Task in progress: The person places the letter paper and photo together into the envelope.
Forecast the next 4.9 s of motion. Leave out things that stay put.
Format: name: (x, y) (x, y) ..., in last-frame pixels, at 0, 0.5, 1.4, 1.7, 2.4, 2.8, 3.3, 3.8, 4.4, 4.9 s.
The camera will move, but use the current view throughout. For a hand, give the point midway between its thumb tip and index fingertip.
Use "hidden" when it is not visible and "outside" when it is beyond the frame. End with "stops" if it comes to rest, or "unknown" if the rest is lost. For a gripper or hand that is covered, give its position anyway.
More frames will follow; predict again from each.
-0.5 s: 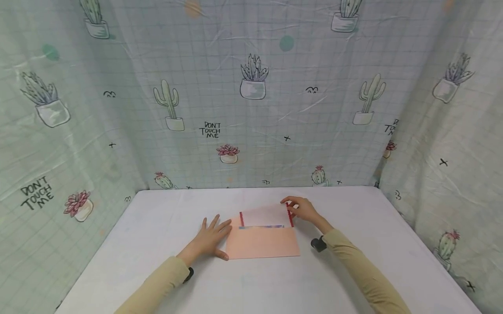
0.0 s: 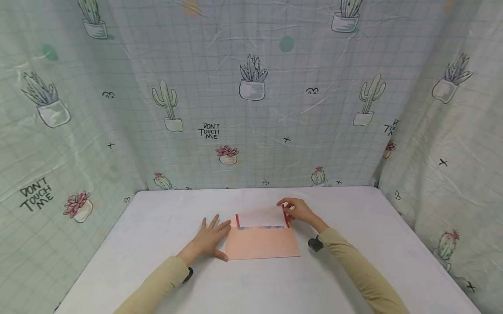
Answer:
white letter paper with red edges: (263, 218) (259, 221) (261, 227) (261, 229) hidden hidden hidden hidden hidden hidden
right hand: (279, 208) (277, 215) (277, 224) (280, 227) (281, 229) (280, 230) (275, 218) (275, 225) (275, 225) (271, 241)

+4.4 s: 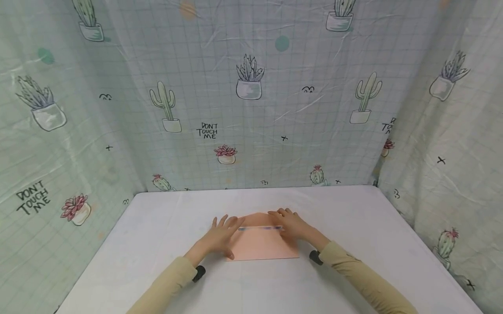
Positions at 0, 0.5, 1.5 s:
right hand: (272, 224) (268, 239) (264, 244)

